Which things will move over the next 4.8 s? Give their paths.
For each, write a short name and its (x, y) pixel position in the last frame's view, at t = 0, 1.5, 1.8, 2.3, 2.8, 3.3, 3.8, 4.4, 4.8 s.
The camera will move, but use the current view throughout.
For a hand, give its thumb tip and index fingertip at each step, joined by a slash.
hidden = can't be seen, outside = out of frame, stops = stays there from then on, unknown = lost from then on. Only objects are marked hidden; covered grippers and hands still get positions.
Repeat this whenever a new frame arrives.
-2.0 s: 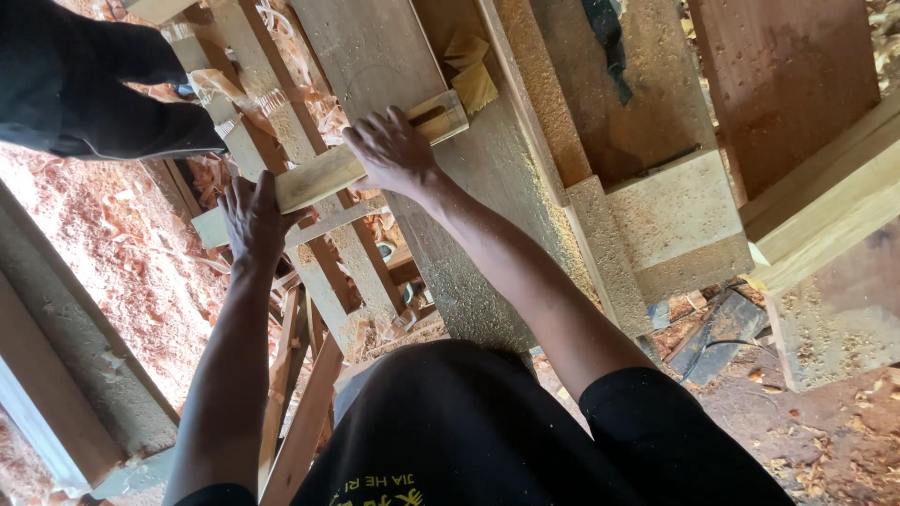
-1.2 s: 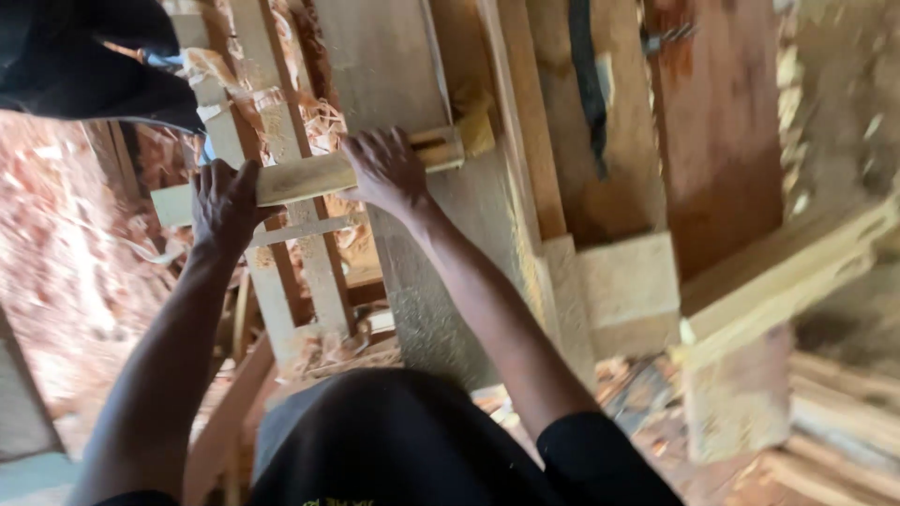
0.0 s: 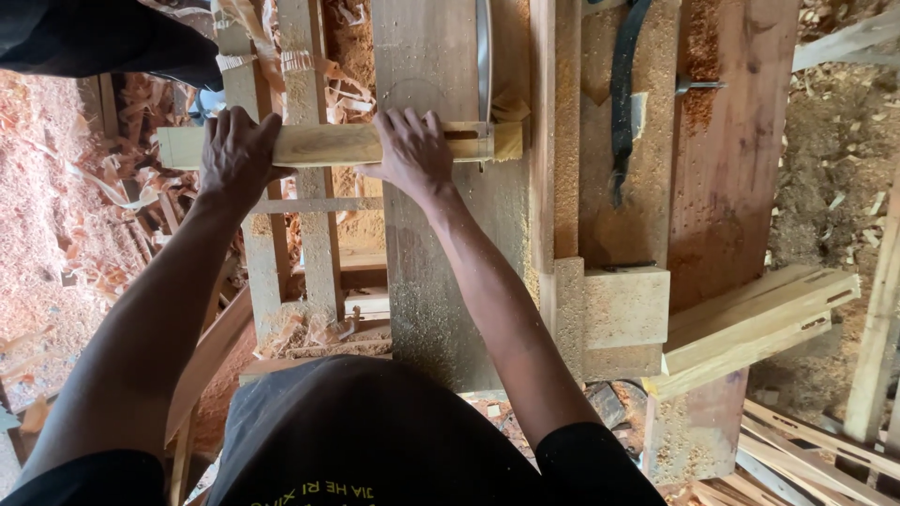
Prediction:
short pale wooden beam with a mortise slot: (326, 145) (325, 122) (327, 114) (319, 226) (330, 215) (340, 197) (342, 192) (342, 185) (342, 181)
left hand: (283, 177)/(272, 131) (282, 156)/(270, 108) (278, 98)/(277, 79) (289, 248)/(265, 195) (292, 245)/(251, 204) (297, 227)/(260, 186) (299, 221)/(261, 182) (300, 215)/(260, 176) (301, 212)/(260, 170)
right hand: (359, 166)/(379, 128) (351, 145)/(378, 105) (369, 140)/(374, 79) (348, 237)/(358, 197) (353, 232)/(373, 196) (362, 216)/(381, 175) (364, 211)/(382, 171) (365, 206)/(382, 166) (364, 202)/(382, 161)

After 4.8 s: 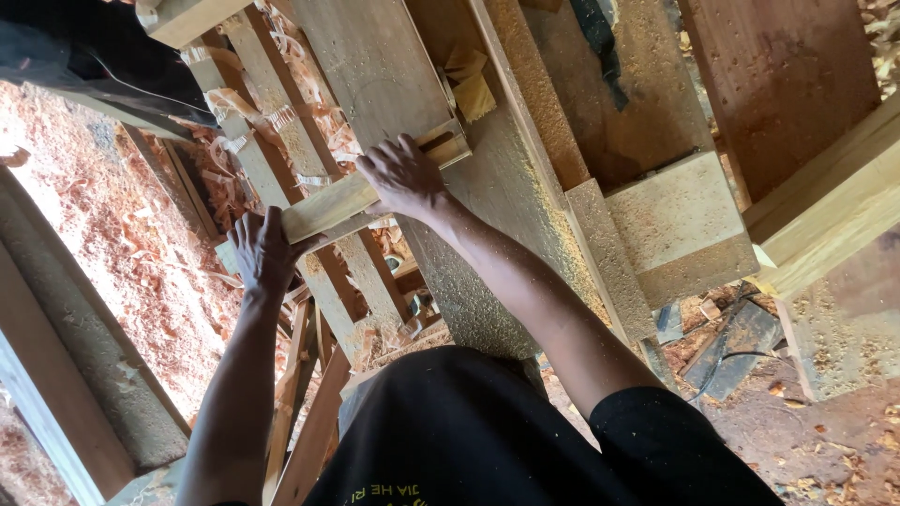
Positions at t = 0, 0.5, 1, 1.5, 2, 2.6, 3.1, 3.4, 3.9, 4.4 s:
short pale wooden beam with a mortise slot: (345, 198) (342, 192) (338, 185) (335, 180) (336, 177) (335, 172) (334, 169) (335, 167) stops
left hand: (323, 238)/(279, 218) (321, 233)/(277, 216) (318, 227)/(273, 209) (315, 221)/(270, 200) (312, 216)/(269, 195) (314, 211)/(266, 192) (315, 210)/(264, 191) (314, 209)/(265, 190) stops
right hand: (371, 208)/(367, 166) (365, 203)/(366, 158) (362, 198)/(362, 154) (360, 193)/(362, 150) (360, 186)/(360, 146) (359, 184)/(358, 141) (359, 181)/(357, 138) stops

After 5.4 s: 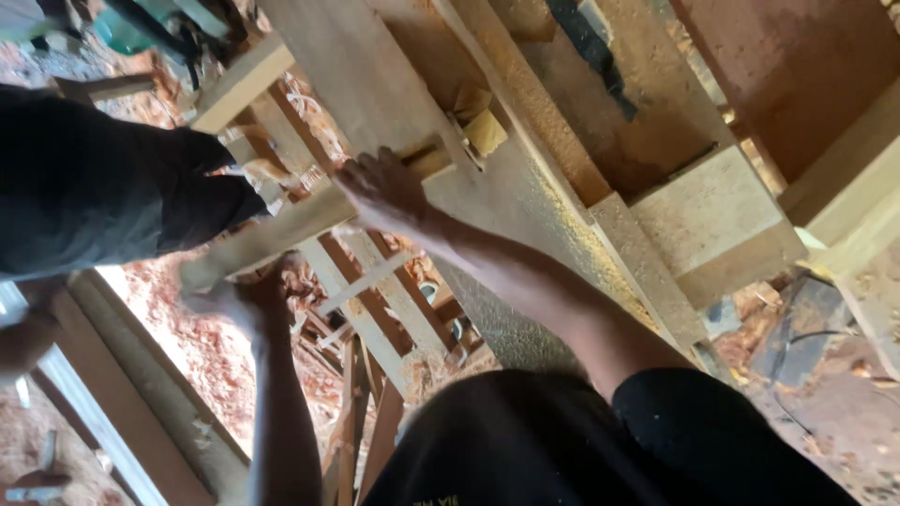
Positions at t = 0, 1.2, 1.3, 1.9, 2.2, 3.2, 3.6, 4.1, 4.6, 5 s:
short pale wooden beam with a mortise slot: (318, 212) (399, 300) (400, 300) (389, 266) (386, 258) (384, 250) (383, 249) stops
left hand: (317, 266)/(241, 259) (412, 312)/(396, 281) (412, 312)/(389, 287) (370, 307)/(332, 295) (366, 300)/(327, 289) (361, 295)/(324, 280) (364, 289)/(323, 278) (365, 291)/(323, 275) (362, 287)/(319, 272) (364, 284)/(320, 267)
right hand: (343, 203)/(340, 180) (418, 315)/(410, 272) (414, 299)/(411, 274) (418, 274)/(408, 238) (412, 263)/(407, 228) (410, 251)/(401, 217) (403, 257)/(397, 208) (406, 253)/(400, 215) stops

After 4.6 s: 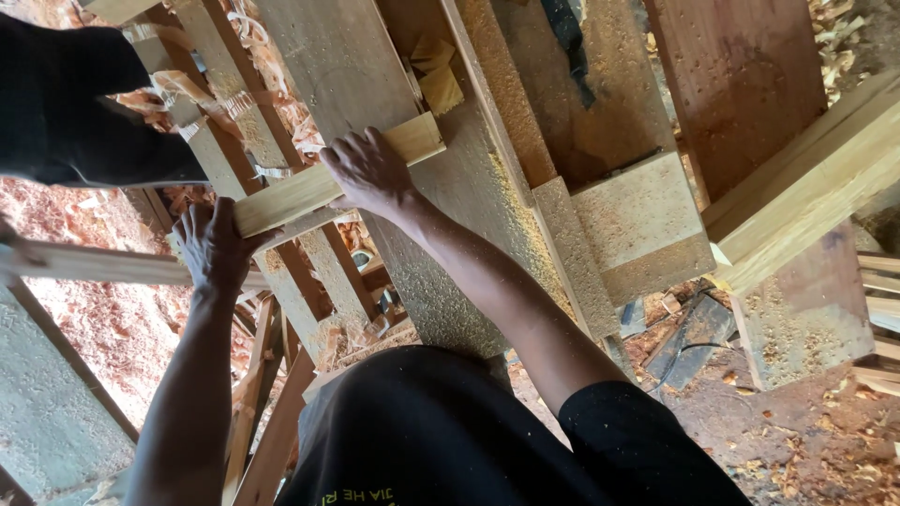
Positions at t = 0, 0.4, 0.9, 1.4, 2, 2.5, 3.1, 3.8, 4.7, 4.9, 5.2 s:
short pale wooden beam with a mortise slot: (309, 190) (307, 188) (306, 185) (306, 182) (309, 181) (304, 178) (299, 173) (298, 169) (291, 166) (292, 163) (288, 158)
left hand: (280, 235)/(229, 209) (282, 231)/(231, 203) (277, 232)/(230, 208) (282, 229)/(230, 206) (282, 228)/(231, 204) (277, 222)/(229, 196) (266, 223)/(224, 197) (268, 218)/(222, 192) (263, 214)/(219, 187) stops
right hand: (335, 202)/(333, 157) (332, 200)/(332, 156) (333, 199)/(332, 154) (332, 194)/(331, 151) (336, 196)/(335, 154) (332, 194)/(328, 147) (322, 183)/(323, 136) (319, 179)/(320, 132) (318, 178)/(317, 127) (318, 172)/(316, 125) (309, 170)/(313, 119)

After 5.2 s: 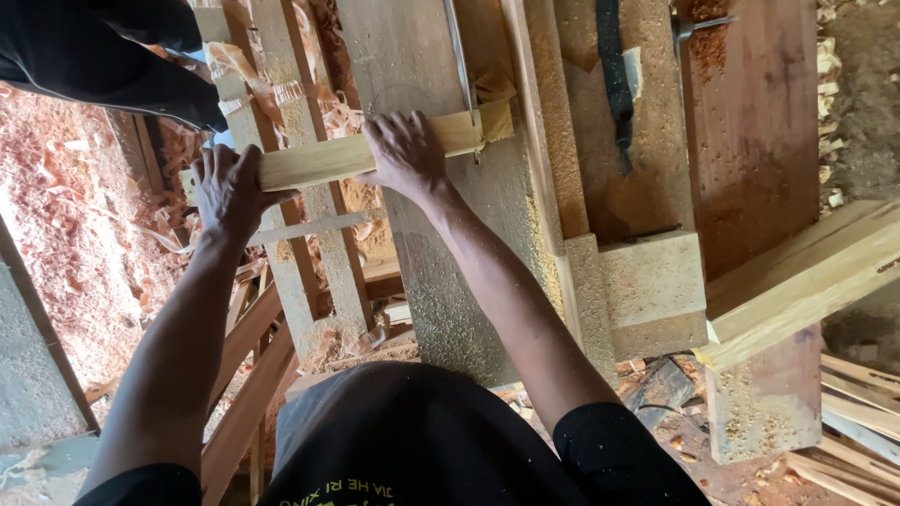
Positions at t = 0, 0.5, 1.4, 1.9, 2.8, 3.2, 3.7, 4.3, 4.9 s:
short pale wooden beam with a mortise slot: (333, 157) (332, 153) (326, 137) (349, 211) (351, 203) (352, 199) (349, 193) (347, 184) (346, 176)
left hand: (292, 198)/(255, 164) (292, 194)/(254, 158) (293, 179)/(249, 136) (313, 249)/(272, 218) (315, 241)/(274, 209) (316, 237)/(272, 203) (312, 230)/(271, 200) (312, 223)/(271, 190) (314, 210)/(270, 179)
right hand: (353, 174)/(369, 127) (356, 171)/(368, 123) (360, 161)/(359, 104) (372, 223)/(380, 190) (371, 221)/(380, 181) (372, 218)/(379, 176) (373, 210)/(379, 167) (370, 203)/(378, 160) (367, 195)/(378, 152)

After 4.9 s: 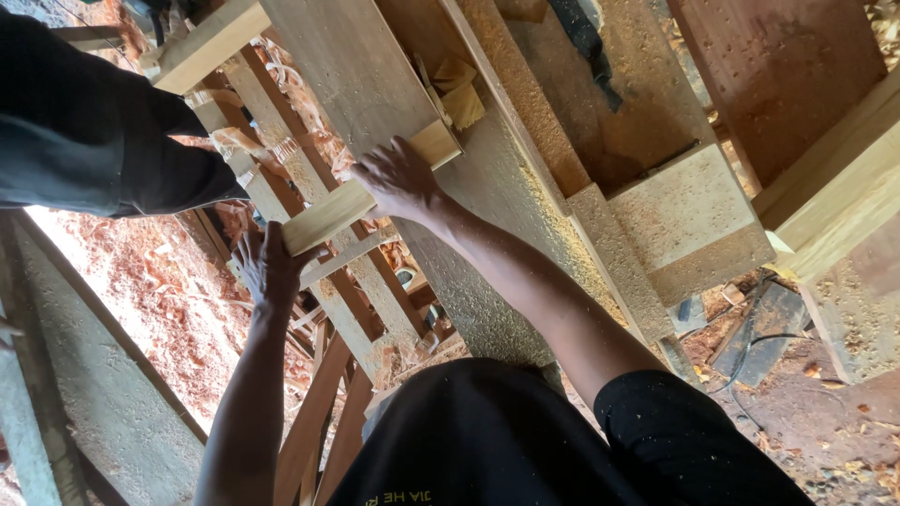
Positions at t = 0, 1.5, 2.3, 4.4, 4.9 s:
short pale wooden beam with a mortise slot: (345, 205) (341, 191) (340, 186) (668, 349) outside
left hand: (327, 244)/(282, 230) (322, 236)/(274, 219) (320, 234)/(271, 217) (740, 490)/(719, 416) (738, 475)/(714, 434)
right hand: (367, 216)/(363, 173) (361, 205)/(360, 162) (365, 199)/(355, 156) (674, 501)/(764, 466) (885, 211)/(893, 221)

